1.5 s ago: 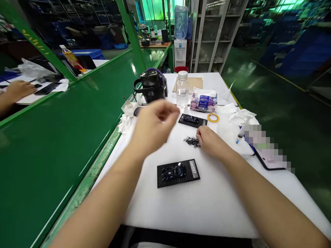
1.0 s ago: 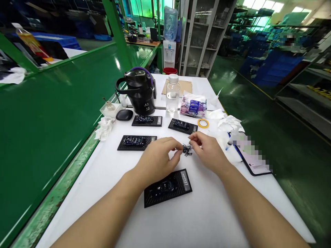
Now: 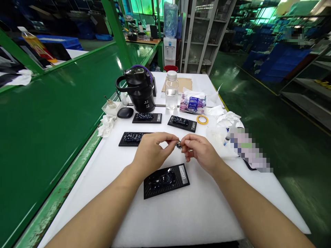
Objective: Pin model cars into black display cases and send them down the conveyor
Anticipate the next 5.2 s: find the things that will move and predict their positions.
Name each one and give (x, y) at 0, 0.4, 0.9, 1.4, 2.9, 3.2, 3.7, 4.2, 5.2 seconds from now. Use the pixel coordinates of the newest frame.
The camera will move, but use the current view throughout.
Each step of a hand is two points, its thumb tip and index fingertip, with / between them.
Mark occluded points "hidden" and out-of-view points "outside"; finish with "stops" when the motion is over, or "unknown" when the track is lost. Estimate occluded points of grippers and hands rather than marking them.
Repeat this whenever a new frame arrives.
clear glue syringe: (227, 139) (227, 139) (227, 139) (227, 139) (202, 144) (200, 159) (198, 160) (196, 162) (197, 179)
tiny black pin part: (179, 143) (180, 143) (180, 143) (181, 144) (151, 200) (152, 203) stops
left hand: (175, 141)/(178, 142) (176, 143)/(180, 145) (181, 145)/(178, 148) (181, 146)/(179, 151) (144, 201)/(146, 204) (145, 202)/(148, 204) (145, 202)/(148, 205) (146, 203)/(148, 206) (151, 216)/(151, 213)
right hand: (184, 143)/(181, 146) (182, 143)/(182, 148) (182, 147)/(182, 150) (185, 149)/(185, 153) (233, 134)/(208, 145) (208, 143)/(199, 172) (197, 145)/(195, 171) (193, 147)/(193, 173) (187, 177)/(185, 189)

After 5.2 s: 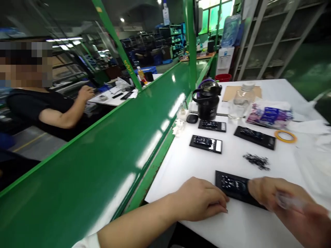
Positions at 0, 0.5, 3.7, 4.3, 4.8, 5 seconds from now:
black model car on display base: (238, 187) (238, 187) hidden hidden (211, 191) (206, 182)
clear glue syringe: (287, 201) (264, 164) hidden hidden hidden outside
left hand: (226, 214)/(223, 211) (218, 198)/(219, 202) unknown
right hand: (289, 192)/(272, 205) (302, 162)/(269, 172) unknown

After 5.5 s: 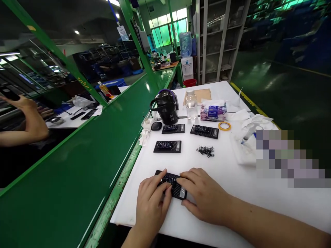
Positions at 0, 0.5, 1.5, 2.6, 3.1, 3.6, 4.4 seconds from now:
left hand: (166, 187)/(170, 186) (167, 180)/(164, 180) (166, 176)/(162, 168) (166, 178)/(161, 168) (166, 176)/(161, 166) (166, 177)/(162, 165) (165, 181)/(162, 168)
right hand: (184, 201)/(176, 185) (180, 202)/(173, 184) (179, 196)/(173, 181) (182, 200)/(172, 184) (182, 199)/(172, 183) (182, 198)/(173, 183) (186, 199)/(172, 186)

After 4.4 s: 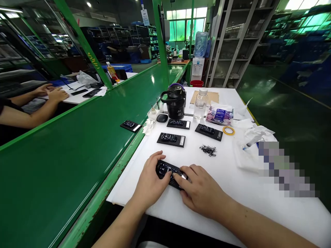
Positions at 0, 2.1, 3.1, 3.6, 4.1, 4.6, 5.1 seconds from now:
black model car on display base: (170, 173) outside hidden hidden hidden hidden hidden
black model car on display base: (130, 126) (122, 140) (229, 144) (233, 159) (229, 158) stops
clear glue syringe: (252, 142) hidden (248, 136) (306, 153) (287, 154) (283, 155) (283, 155)
left hand: (167, 170)/(165, 158) (106, 146)/(115, 128) (216, 153)/(225, 125) (219, 167)/(232, 143) (218, 167)/(229, 142) stops
right hand: (185, 190)/(173, 176) (185, 189)/(178, 180) (248, 131)/(246, 132) outside/(298, 161) (319, 139)/(281, 165) (309, 141)/(280, 165) (309, 140)/(281, 164)

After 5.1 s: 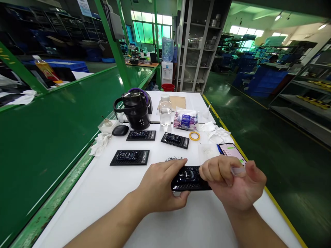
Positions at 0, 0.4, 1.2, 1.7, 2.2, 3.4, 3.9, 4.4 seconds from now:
black model car on display base: (190, 178) (185, 174) (177, 190) stops
clear glue syringe: (236, 171) (220, 152) (215, 144) stops
left hand: (183, 189)/(190, 161) (178, 183)/(183, 154) (164, 162)/(168, 156) (166, 161)/(172, 155) (169, 158)/(171, 153) (171, 164)/(178, 158) (171, 166)/(177, 164) (176, 166)/(175, 169)
right hand: (252, 158)/(235, 183) (227, 148)/(215, 154) (187, 161)/(185, 162) (187, 161)/(185, 164) (187, 161)/(185, 163) (182, 165)/(181, 167) (180, 167)/(179, 172) (181, 166)/(181, 170)

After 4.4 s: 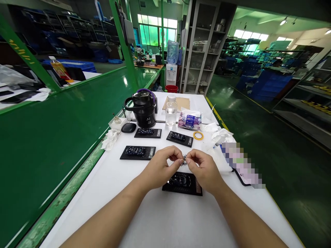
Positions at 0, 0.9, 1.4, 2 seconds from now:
tiny black pin part: (185, 158) (184, 159) (185, 158) (178, 150)
left hand: (182, 160)/(181, 163) (182, 159)/(181, 164) (182, 158)/(183, 161) (175, 149)/(177, 152)
right hand: (187, 160)/(187, 164) (187, 162)/(187, 165) (186, 158)/(187, 163) (191, 172)/(187, 160)

